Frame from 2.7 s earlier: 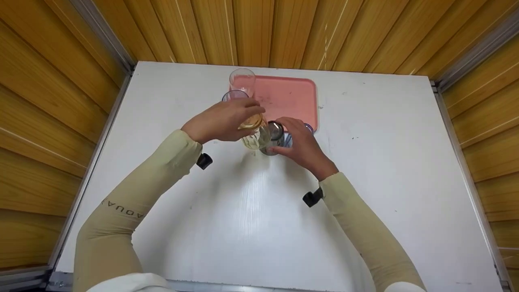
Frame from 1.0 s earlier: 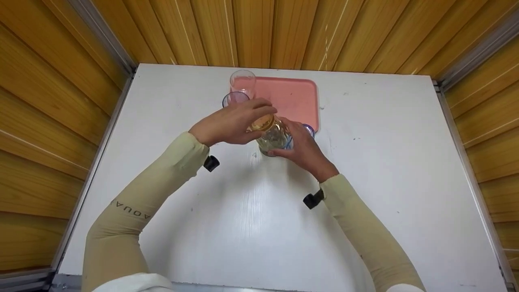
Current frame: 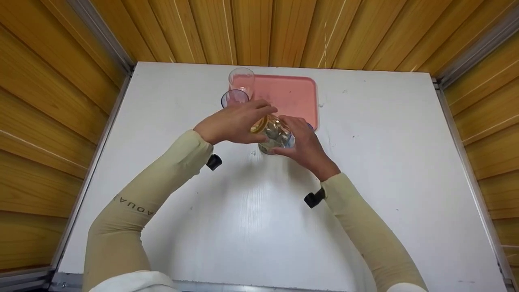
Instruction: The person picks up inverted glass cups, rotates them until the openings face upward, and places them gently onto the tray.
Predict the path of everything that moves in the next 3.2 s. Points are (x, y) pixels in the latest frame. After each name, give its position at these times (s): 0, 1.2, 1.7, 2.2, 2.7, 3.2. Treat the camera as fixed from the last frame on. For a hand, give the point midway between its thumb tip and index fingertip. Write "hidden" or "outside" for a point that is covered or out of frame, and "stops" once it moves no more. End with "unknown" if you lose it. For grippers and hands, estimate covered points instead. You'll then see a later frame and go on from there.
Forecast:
left hand: (276, 131) (276, 134) (275, 133) (276, 134) (278, 140) (284, 143)

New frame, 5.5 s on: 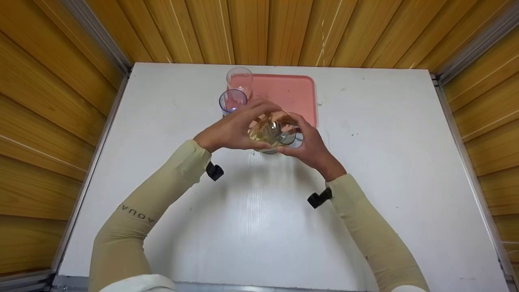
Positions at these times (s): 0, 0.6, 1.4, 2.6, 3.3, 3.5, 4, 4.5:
yellow glass cup: (272, 131) (274, 132) (272, 134) (269, 133) (265, 130) (265, 127) (266, 119) (266, 111)
left hand: (281, 133) (280, 133) (280, 137) (279, 144) (276, 137) (276, 136) (278, 127) (278, 118)
right hand: (283, 134) (282, 137) (280, 140) (282, 141) (290, 136) (293, 134) (299, 132) (299, 132)

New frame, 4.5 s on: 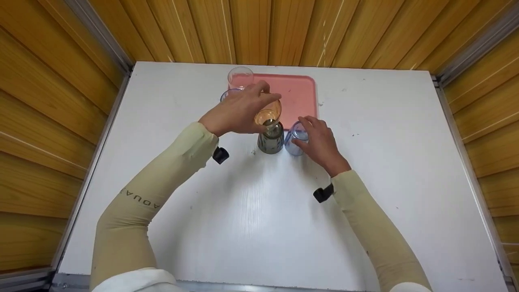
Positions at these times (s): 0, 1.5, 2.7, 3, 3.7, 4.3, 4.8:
yellow glass cup: (267, 111) (266, 96) (269, 97) (269, 98) (268, 101) stops
left hand: (279, 118) (278, 100) (281, 101) (281, 102) (279, 104) stops

